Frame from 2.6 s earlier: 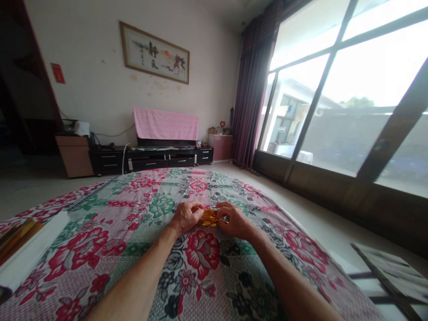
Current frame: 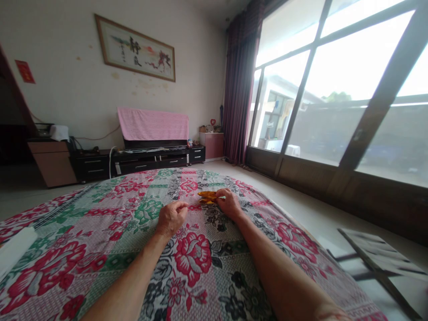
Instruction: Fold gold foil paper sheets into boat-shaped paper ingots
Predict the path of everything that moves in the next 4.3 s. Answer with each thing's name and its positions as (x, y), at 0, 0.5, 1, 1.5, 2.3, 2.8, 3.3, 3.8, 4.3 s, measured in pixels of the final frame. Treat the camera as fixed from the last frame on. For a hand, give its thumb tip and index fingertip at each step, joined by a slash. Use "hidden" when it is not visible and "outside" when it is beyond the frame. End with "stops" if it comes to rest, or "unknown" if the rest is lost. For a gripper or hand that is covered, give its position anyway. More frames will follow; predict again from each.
left hand: (185, 208)/(189, 207) (185, 208)/(189, 207) (185, 208)/(189, 207) (185, 208)/(188, 208) (185, 208)/(188, 207) (183, 209)/(188, 208) (165, 231)/(167, 238) (106, 248)/(112, 254) outside/(13, 248)
right hand: (220, 198)/(216, 197) (220, 197)/(216, 196) (220, 200)/(215, 198) (221, 202)/(215, 200) (226, 196)/(222, 196) (230, 194)/(225, 192) (189, 223)/(184, 224) (143, 238)/(136, 240) (125, 249)/(111, 247)

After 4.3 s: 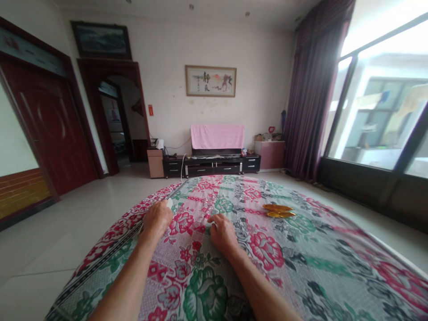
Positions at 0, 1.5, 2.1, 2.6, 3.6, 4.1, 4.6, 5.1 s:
gold foil sheet with white back: hidden hidden (163, 207) (164, 207) (212, 220) (223, 228) (238, 234) (239, 235)
left hand: (165, 208)/(169, 207) (164, 212)/(163, 216) (168, 211)/(163, 216) (171, 208)/(163, 216) (212, 232)/(213, 234) (224, 240)/(226, 244) (231, 247)/(237, 250) (233, 248)/(239, 252)
right hand: (215, 226)/(208, 222) (213, 229)/(206, 229) (212, 229)/(205, 229) (213, 229)/(205, 229) (236, 214)/(230, 209) (240, 222)/(232, 221) (260, 229)/(250, 226) (259, 230)/(251, 228)

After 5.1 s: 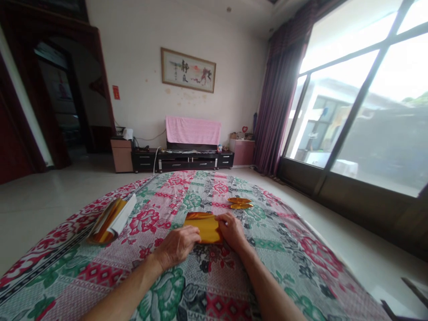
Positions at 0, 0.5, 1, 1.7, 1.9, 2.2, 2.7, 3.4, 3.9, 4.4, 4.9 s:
gold foil sheet with white back: (203, 227) (202, 225) (201, 226) (202, 226) (202, 227) (200, 227) (199, 224) (202, 226) (201, 227) (201, 224) (194, 228)
left hand: (195, 240)/(201, 243) (195, 240)/(203, 236) (195, 239)/(201, 240) (195, 239)/(200, 241) (196, 239)/(200, 242) (195, 240)/(201, 242) (182, 228)/(189, 228) (185, 232)/(192, 234) (184, 230)/(191, 232) (182, 227)/(190, 223) (184, 222)/(174, 201)
right hand: (222, 221)/(215, 220) (219, 224)/(213, 216) (218, 223)/(214, 222) (218, 224)/(213, 224) (218, 224)/(213, 224) (218, 224)/(213, 224) (220, 227)/(215, 227) (220, 225)/(213, 226) (220, 232)/(207, 225) (216, 225)/(209, 216) (210, 229)/(201, 221)

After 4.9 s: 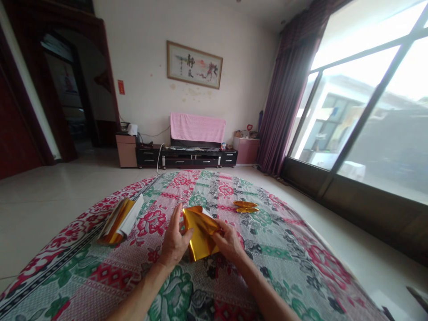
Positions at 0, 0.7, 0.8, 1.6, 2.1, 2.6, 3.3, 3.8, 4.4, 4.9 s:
gold foil sheet with white back: (201, 233) (203, 233) (204, 233) (206, 230) (203, 225) (206, 228) (205, 239) (200, 242) (204, 235) (204, 230)
left hand: (191, 227)/(181, 205) (200, 231)/(201, 227) (200, 231)/(202, 227) (201, 227)/(202, 235) (193, 222)/(193, 222) (195, 228)/(198, 224) (193, 240)/(204, 240) (188, 242)/(198, 243) (191, 244)/(195, 245) (193, 231)/(192, 232)
right hand: (216, 235)/(208, 226) (212, 229)/(208, 227) (213, 229)/(209, 227) (215, 226)/(209, 222) (217, 225)/(214, 225) (220, 233)/(216, 228) (225, 252)/(218, 247) (220, 256)/(214, 252) (224, 248)/(220, 248) (219, 231)/(221, 239)

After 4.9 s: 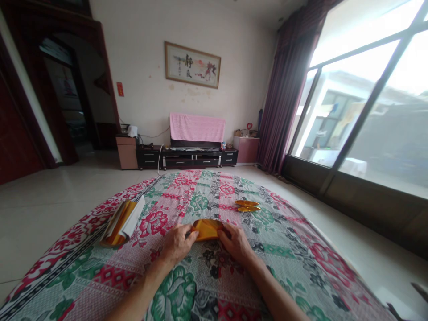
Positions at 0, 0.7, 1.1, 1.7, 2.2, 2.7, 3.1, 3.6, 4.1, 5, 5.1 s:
left hand: (195, 231)/(195, 232) (199, 235)/(201, 236) stops
right hand: (221, 231)/(224, 238) (222, 233)/(219, 223) (221, 232)/(220, 226) (224, 235)/(220, 226) (223, 232)/(220, 227) (222, 233)/(220, 233) stops

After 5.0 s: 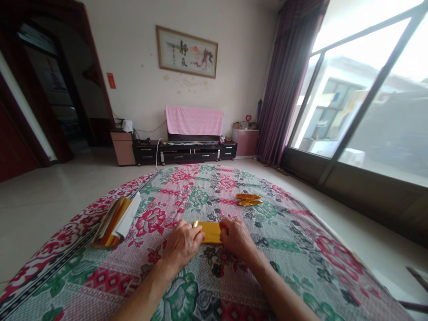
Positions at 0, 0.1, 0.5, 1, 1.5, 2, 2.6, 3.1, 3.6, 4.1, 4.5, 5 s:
gold foil sheet with white back: (209, 233) (209, 233) (210, 233) (211, 233) (211, 233) (210, 232) (204, 225) stops
left hand: (202, 232)/(202, 232) (202, 233)/(202, 232) (202, 232)/(203, 231) (203, 233)/(202, 232) (203, 233)/(203, 230) (201, 234)/(202, 231) (193, 222)/(185, 207) (191, 221)/(193, 222) (191, 221)/(192, 220) (192, 220)/(191, 211) (193, 220)/(194, 215) (193, 220)/(194, 225)
right hand: (226, 230)/(222, 230) (226, 230)/(222, 230) (225, 230)/(222, 231) (226, 229)/(223, 224) (227, 230)/(224, 226) (223, 228)/(219, 220) (219, 222)/(215, 222) (216, 224)/(214, 222) (216, 221)/(216, 213) (217, 221)/(217, 221) stops

